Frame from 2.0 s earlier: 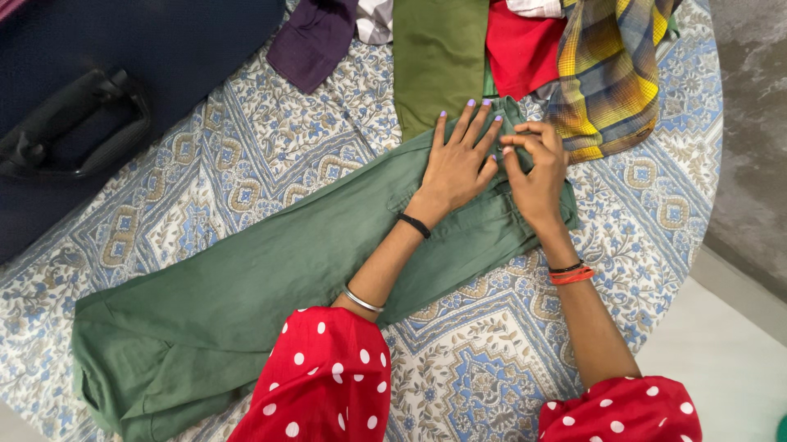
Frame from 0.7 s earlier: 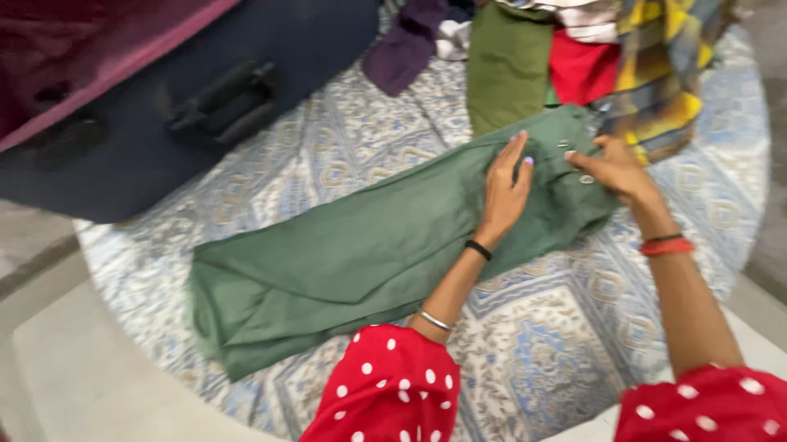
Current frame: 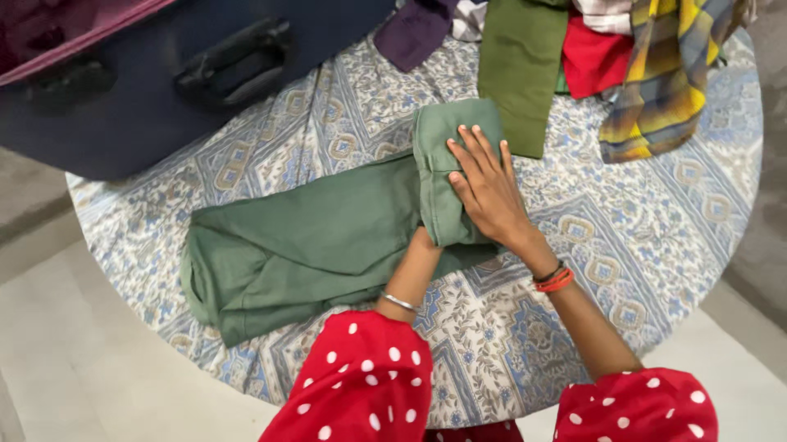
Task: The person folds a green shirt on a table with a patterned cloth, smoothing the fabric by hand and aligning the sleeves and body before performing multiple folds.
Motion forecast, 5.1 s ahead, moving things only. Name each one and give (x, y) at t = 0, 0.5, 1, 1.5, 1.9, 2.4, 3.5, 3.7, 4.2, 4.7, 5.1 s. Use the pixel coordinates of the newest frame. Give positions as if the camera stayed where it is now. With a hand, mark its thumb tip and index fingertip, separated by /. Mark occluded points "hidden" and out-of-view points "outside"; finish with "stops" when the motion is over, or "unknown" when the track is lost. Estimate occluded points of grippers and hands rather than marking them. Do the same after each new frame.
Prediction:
green button-up shirt: (363, 233) (336, 219) (335, 234) (321, 249) (323, 243) (311, 243) (355, 212) (418, 187) (497, 184) (498, 191) (492, 191)
left hand: (463, 175)/(463, 146) (347, 212)/(338, 180) (229, 251)/(248, 231) (189, 245)/(180, 229) (261, 247)/(245, 223) (218, 278)/(207, 249) (420, 190)/(386, 153) (494, 169)/(455, 125) (588, 173)/(559, 137) (477, 187)/(456, 154) (425, 193)/(409, 162)
right hand: (454, 177)/(453, 143) (328, 214)/(325, 176) (234, 269)/(231, 227) (239, 278)/(223, 242) (288, 233)/(279, 199) (337, 226)/(331, 193) (446, 170)/(439, 171) (521, 147)/(499, 146) (607, 157)/(601, 159) (548, 182)/(554, 154) (562, 176)/(593, 146)

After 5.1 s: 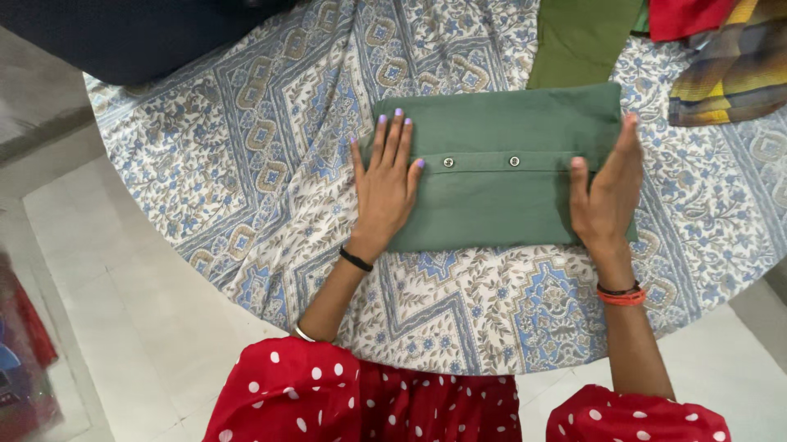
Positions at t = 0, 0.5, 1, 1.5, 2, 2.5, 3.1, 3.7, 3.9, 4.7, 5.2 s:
green button-up shirt: (498, 166) (502, 165) (492, 164) (433, 170) (425, 172) (409, 178) (407, 177) (403, 186) (402, 185) (416, 179) (418, 172)
left hand: (423, 160)/(409, 122) (539, 173)/(522, 125) (518, 179)/(509, 137) (401, 153)/(425, 160) (380, 162)/(391, 159) (352, 172)/(336, 142) (421, 140)/(416, 111) (394, 143)/(365, 105) (388, 139)/(360, 102) (401, 155)/(396, 129) (403, 158)/(385, 121)
right hand: (583, 156)/(626, 122) (611, 159)/(618, 163) (572, 165)/(593, 137) (447, 206)/(443, 167) (414, 179)/(423, 129) (382, 189)/(392, 137) (430, 167)/(428, 134) (430, 167)/(448, 123) (429, 166)/(447, 122) (459, 150)/(479, 126) (470, 159)/(471, 154)

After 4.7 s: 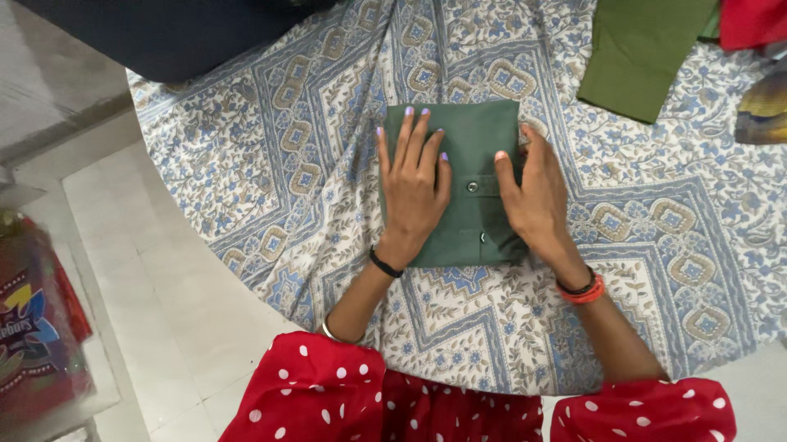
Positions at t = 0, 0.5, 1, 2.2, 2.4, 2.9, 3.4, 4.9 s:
green button-up shirt: (455, 184) (456, 177) (457, 179) (506, 203) (508, 208) (508, 210) (507, 203) (505, 200)
left hand: (440, 159)/(435, 131) (441, 161)/(425, 123) (445, 162)/(433, 125) (413, 135)/(456, 148) (435, 157)/(452, 154) (438, 162)/(432, 135) (446, 175)/(427, 137) (418, 158)/(416, 157)
right hand: (502, 155)/(525, 130) (514, 165)/(514, 158) (497, 171)/(503, 152) (537, 274)/(529, 250) (590, 235)/(585, 208) (577, 225)/(600, 187) (577, 220)/(574, 212) (503, 175)/(512, 180)

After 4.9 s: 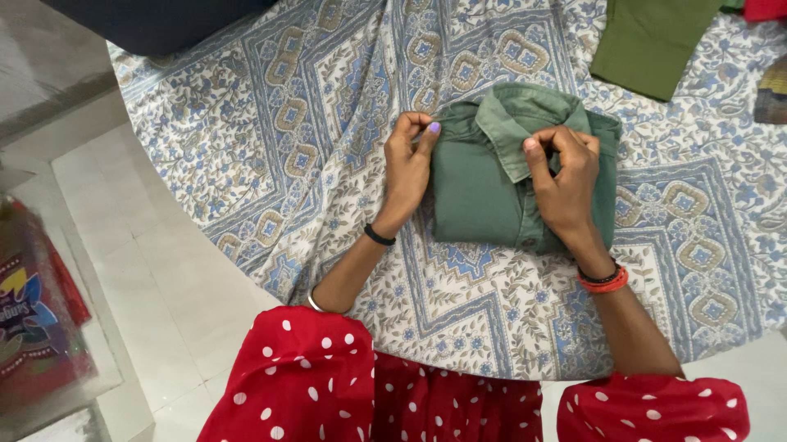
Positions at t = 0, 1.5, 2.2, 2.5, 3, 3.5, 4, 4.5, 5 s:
left hand: (435, 126)/(434, 126) (510, 216)/(522, 189) (503, 204)/(511, 188) (503, 205)/(511, 187) (505, 213)/(510, 194) (506, 207)/(514, 191) (497, 183)/(502, 163) (494, 175)/(500, 161) (496, 175)/(499, 169)
right hand: (525, 142)/(533, 147) (543, 136)/(531, 139) (548, 195)/(553, 192) (529, 188)/(548, 188) (531, 176)/(541, 184) (536, 206)/(531, 185) (536, 219)/(531, 185) (534, 219)/(532, 184) (537, 219)/(531, 176)

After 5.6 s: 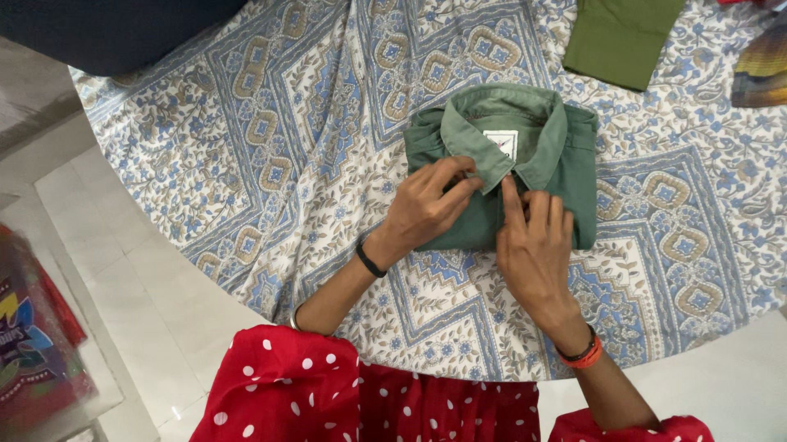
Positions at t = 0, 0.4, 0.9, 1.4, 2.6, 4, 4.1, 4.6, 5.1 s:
green button-up shirt: (502, 171) (501, 169) (502, 172) (501, 168) (508, 183) (512, 194) (506, 195) (494, 193) (370, 160)
left hand: (465, 193)/(478, 179) (468, 196)/(503, 170) (468, 204)/(504, 176) (477, 199)/(497, 169) (432, 178)/(434, 143) (416, 175)/(427, 155) (417, 173)/(427, 155) (411, 161)/(425, 152) (279, 165)/(295, 140)
right hand: (512, 224)/(509, 175) (511, 214)/(518, 181) (514, 217)/(522, 175) (557, 218)/(542, 214) (584, 219)/(585, 187) (602, 225)/(590, 203) (593, 232)/(587, 192) (567, 226)/(565, 178) (449, 148)/(440, 98)

